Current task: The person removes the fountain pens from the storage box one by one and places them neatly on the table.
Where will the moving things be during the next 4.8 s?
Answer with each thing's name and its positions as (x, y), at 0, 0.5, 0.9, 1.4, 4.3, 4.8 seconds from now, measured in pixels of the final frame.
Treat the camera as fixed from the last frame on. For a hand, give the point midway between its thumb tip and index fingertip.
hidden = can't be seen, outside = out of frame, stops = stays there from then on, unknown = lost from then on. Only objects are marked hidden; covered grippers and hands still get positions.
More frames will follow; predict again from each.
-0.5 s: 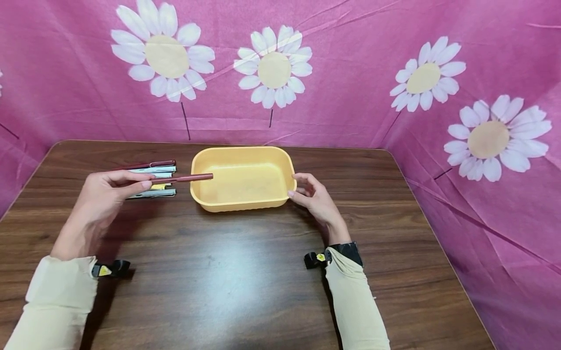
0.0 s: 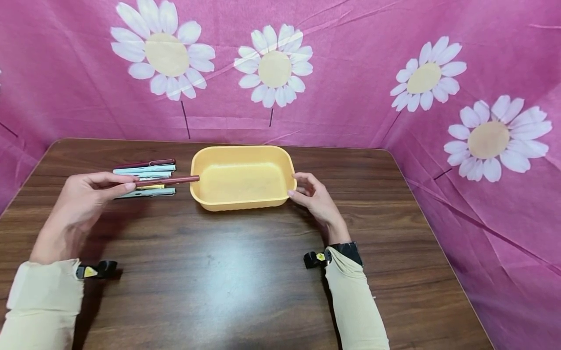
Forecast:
reddish-brown fountain pen: (163, 181) (152, 187) (151, 190) (150, 194) hidden hidden
left hand: (135, 181) (123, 190) (122, 193) (124, 197) unknown

